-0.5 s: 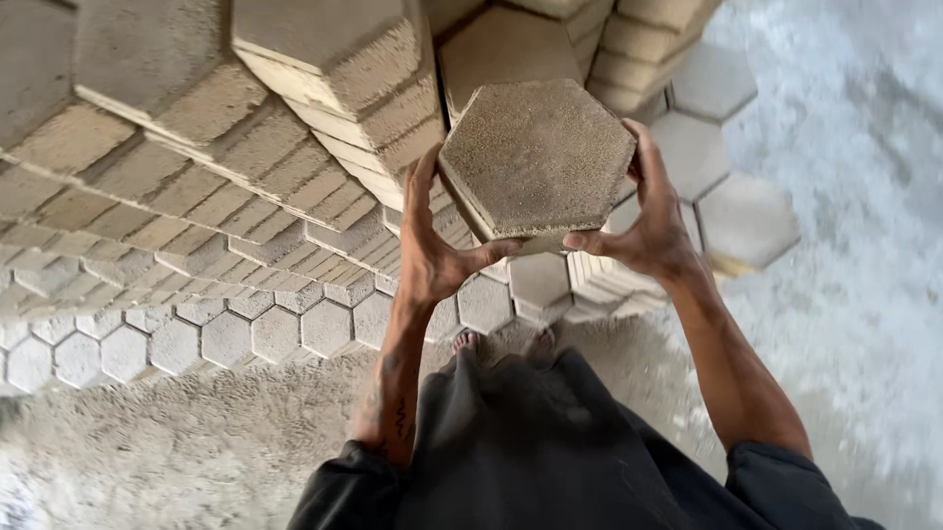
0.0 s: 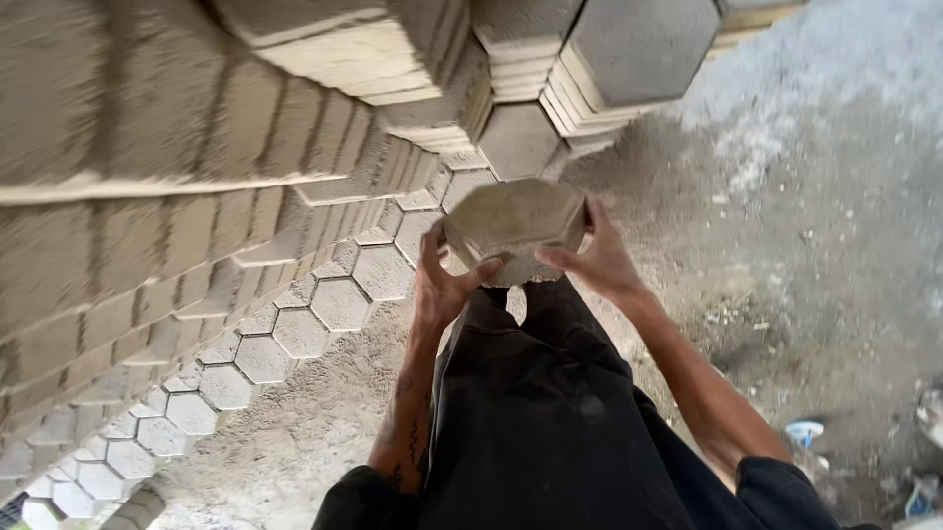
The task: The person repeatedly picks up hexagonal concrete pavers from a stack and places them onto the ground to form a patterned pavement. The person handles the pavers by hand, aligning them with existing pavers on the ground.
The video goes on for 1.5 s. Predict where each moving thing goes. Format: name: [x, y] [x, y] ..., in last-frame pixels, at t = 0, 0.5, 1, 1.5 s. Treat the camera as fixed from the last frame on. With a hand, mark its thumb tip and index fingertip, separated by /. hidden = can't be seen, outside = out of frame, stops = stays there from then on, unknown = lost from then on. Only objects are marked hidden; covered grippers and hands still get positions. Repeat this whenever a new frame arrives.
hexagonal concrete paver: [514, 228] [527, 263] [522, 159] [518, 162]
left hand: [504, 267]/[444, 219] [523, 266]/[491, 263] [519, 204]/[478, 159] [512, 203]/[480, 175]
right hand: [532, 257]/[567, 196] [533, 254]/[558, 252] [532, 201]/[564, 139] [527, 205]/[554, 172]

